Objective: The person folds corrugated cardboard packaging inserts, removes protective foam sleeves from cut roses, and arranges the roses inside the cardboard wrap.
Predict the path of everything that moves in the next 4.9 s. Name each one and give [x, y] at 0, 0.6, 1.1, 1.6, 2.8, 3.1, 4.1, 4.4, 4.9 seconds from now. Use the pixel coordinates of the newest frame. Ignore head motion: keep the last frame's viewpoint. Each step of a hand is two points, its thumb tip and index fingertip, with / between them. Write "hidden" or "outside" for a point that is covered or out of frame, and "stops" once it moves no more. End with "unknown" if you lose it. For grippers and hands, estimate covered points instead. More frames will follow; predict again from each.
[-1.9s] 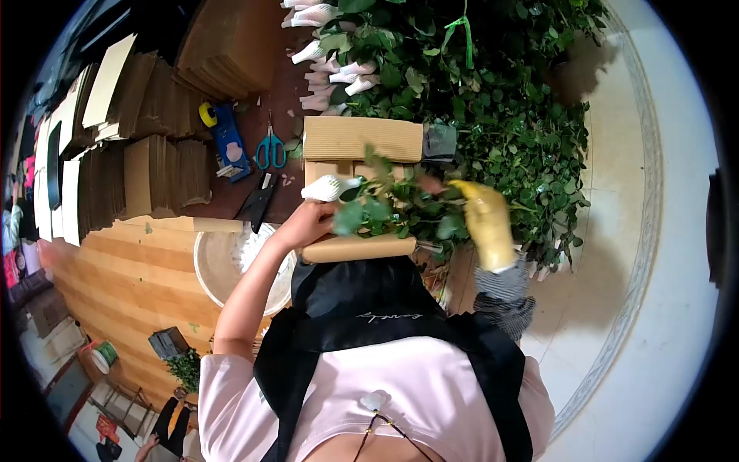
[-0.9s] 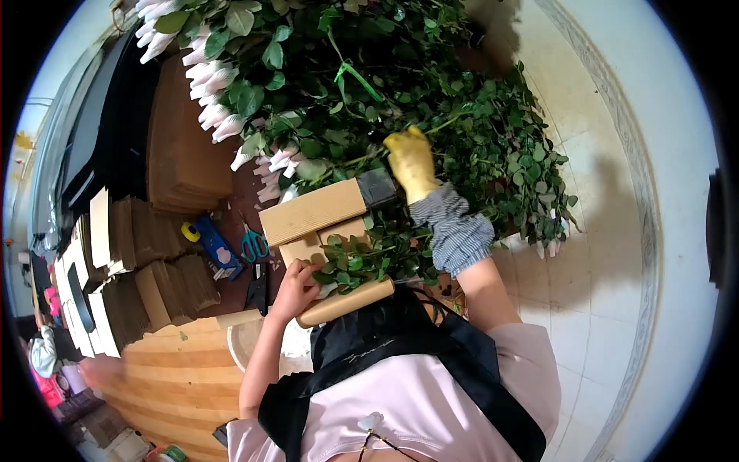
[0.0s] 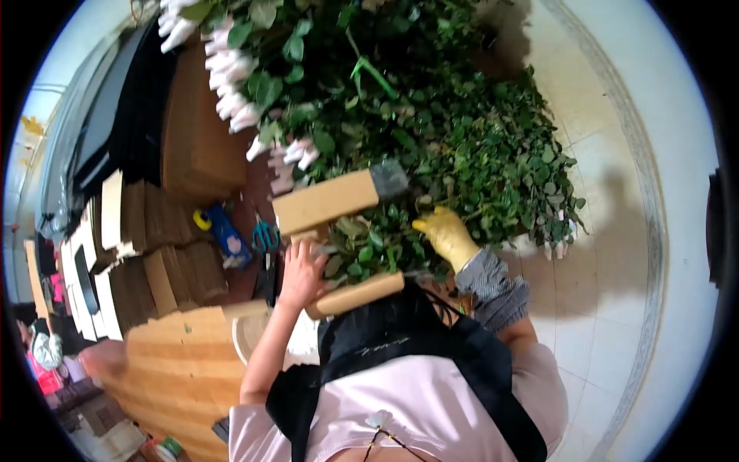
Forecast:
pink rose with leafy stem: hidden hidden outside [374, 210] [398, 227] stops
left hand: [324, 280]/[324, 256] [322, 278]/[322, 245] [320, 274]/[320, 245] [323, 279]/[319, 252] [318, 268]/[317, 246] stops
right hand: [428, 228]/[419, 227] [421, 71]/[412, 42] outside [466, 157]/[453, 144] outside outside outside outside outside

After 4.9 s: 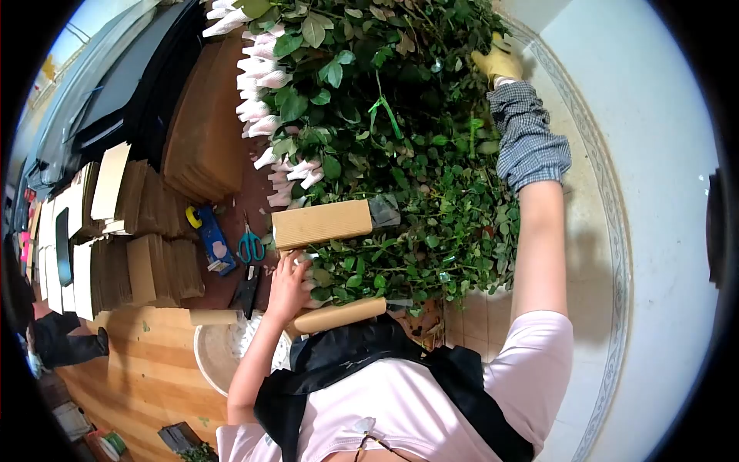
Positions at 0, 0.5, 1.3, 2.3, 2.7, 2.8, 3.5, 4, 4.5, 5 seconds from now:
pink rose with leafy stem: hidden hidden [452, 101] [370, 256] [372, 252] [372, 252] [355, 241] stops
white foam net sleeve: hidden hidden hidden hidden hidden hidden [303, 286] [303, 286] [305, 282] [262, 289]
left hand: [303, 290]/[307, 262] [303, 290]/[307, 262] [302, 288]/[307, 261] [309, 291]/[307, 265] [307, 288]/[305, 264] [307, 287]/[303, 263] [291, 291]/[283, 271] [307, 303]/[295, 309] [298, 290]/[289, 290] [259, 281]/[259, 282]
right hand: [473, 51]/[492, 39] [464, 39]/[474, 35] [457, 117]/[469, 108] [397, 249]/[397, 240] [388, 249]/[386, 241] [413, 250]/[405, 245] [395, 267]/[392, 241] [345, 295]/[347, 299] [330, 295]/[337, 287] [323, 282]/[323, 275]

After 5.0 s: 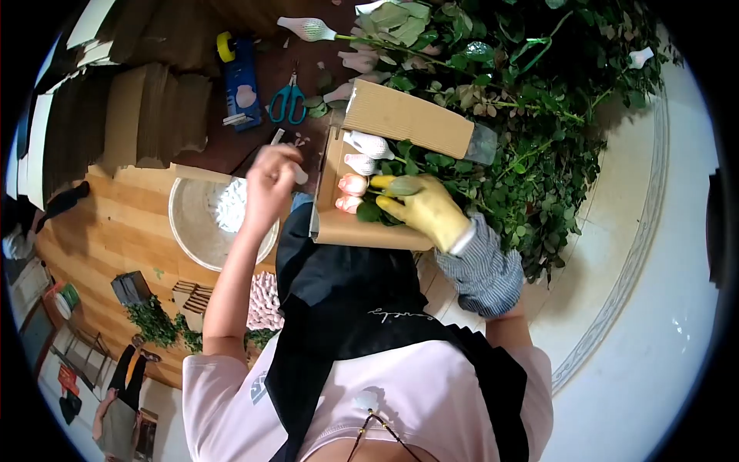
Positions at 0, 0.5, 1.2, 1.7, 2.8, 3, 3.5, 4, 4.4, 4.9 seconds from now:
white foam net sleeve: [360, 164] [363, 168] [334, 155] hidden hidden hidden hidden hidden hidden hidden
white foam net sleeve: [369, 144] [369, 144] [369, 144] [377, 148] [296, 159] [204, 238] hidden hidden hidden hidden
left hand: [294, 161]/[294, 162] [360, 167]/[355, 176] [310, 147]/[307, 150] [351, 148]/[344, 142] [289, 179]/[289, 183] [211, 229]/[188, 223] [380, 237]/[394, 220] [319, 175]/[317, 166] [346, 169]/[345, 159] [320, 144]/[306, 151]
right hand: [380, 194]/[382, 184] [388, 177]/[398, 182] [388, 175]/[395, 182] [398, 164]/[400, 172] [402, 159]/[405, 156] [399, 179]/[403, 159] [406, 210]/[402, 182] [379, 183]/[383, 164] [377, 187]/[379, 164] [376, 188]/[378, 164]

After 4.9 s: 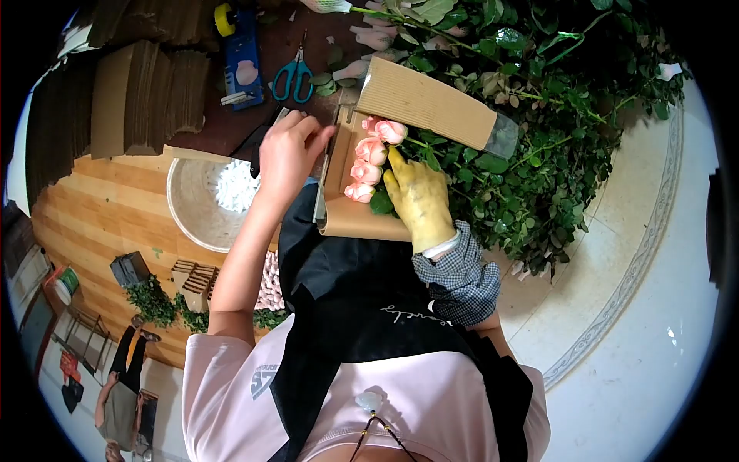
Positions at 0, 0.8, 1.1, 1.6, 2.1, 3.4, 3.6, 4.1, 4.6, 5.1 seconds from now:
pink rose with leafy stem: [453, 191] [455, 200] [456, 199] [468, 205] [467, 208] [467, 210] [467, 210] [467, 210] [467, 210] hidden
pink rose with leafy stem: [473, 162] [473, 162] [473, 162] [473, 162] [472, 172] [466, 178] [468, 173] [467, 166] [465, 170] hidden
left hand: [328, 127]/[312, 134] [343, 163]/[347, 151] [341, 168]/[349, 153] [366, 203]/[368, 184] [364, 202]/[365, 186] [370, 153]/[358, 128] [366, 151]/[357, 127] [372, 151]/[357, 129] [372, 151]/[356, 126] [333, 125]/[347, 124]
right hand: [388, 176]/[391, 150] [382, 198]/[389, 177] [377, 204]/[385, 176] [390, 165]/[395, 162] [393, 157]/[406, 145] [390, 152]/[388, 125] [386, 149]/[385, 125] [403, 256]/[401, 234] [411, 252]/[411, 234] [396, 197]/[400, 149]

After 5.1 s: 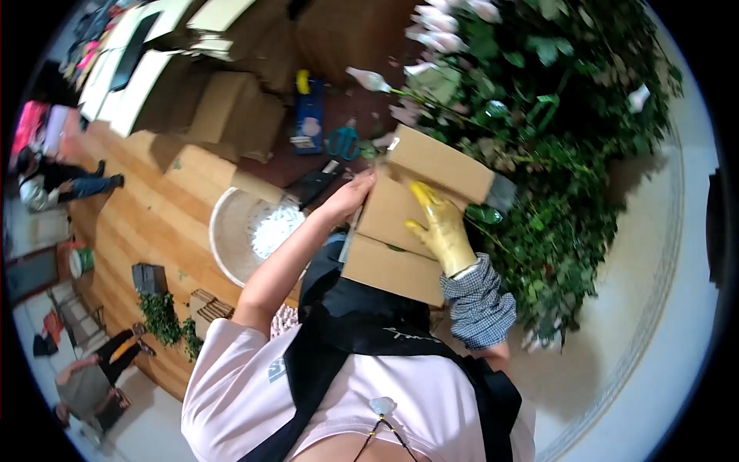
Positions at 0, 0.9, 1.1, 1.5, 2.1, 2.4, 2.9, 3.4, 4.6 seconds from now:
sleeved rose with leafy stem: hidden hidden hidden hidden hidden hidden hidden [536, 94] [474, 252]
corrugated cardboard sheet: [398, 214] [404, 211] [420, 209] stops
small folded cardboard insert: hidden [331, 183] [395, 209] [387, 203] [397, 200] [397, 201] [397, 201] [396, 200] [403, 199]
left hand: [369, 176]/[380, 179] [304, 177]/[303, 180] [386, 205]/[378, 213] [386, 211]/[367, 201] [389, 255]/[402, 223] [389, 255]/[398, 231] [390, 253]/[398, 234] [389, 256]/[396, 232] [392, 179]/[399, 194]
right hand: [409, 229]/[414, 189] [403, 214]/[410, 187] [409, 217]/[411, 205] [405, 222]/[410, 192] [500, 169]/[495, 154] [495, 164]/[492, 153] [517, 141]/[508, 136] [545, 137]/[541, 124] [496, 270]/[490, 259]

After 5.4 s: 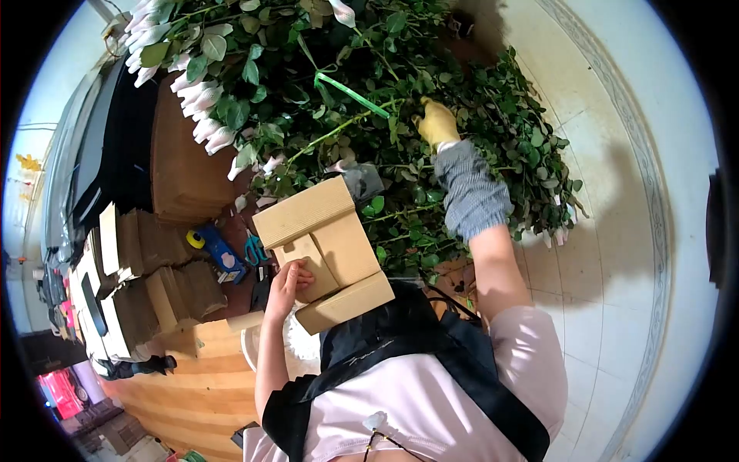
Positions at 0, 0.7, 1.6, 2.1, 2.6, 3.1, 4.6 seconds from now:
sleeved rose with thin stem: [404, 87] [389, 251] [368, 265] [368, 265] hidden hidden hidden
sleeved rose with thick stem: [321, 139] [321, 139] [294, 151] [385, 246] [378, 247] [383, 252] [378, 268]
left hand: [292, 264]/[304, 263] [289, 275]/[306, 271] [327, 295]/[322, 284] [320, 293]/[317, 285] [322, 292]/[318, 264] [325, 292]/[323, 262] [316, 289]/[312, 272]
right hand: [417, 111]/[427, 95] [415, 236]/[410, 237] [324, 132]/[317, 137] [458, 223]/[449, 218] [434, 223]/[424, 202] [399, 248]/[393, 237] [385, 223]/[378, 224]

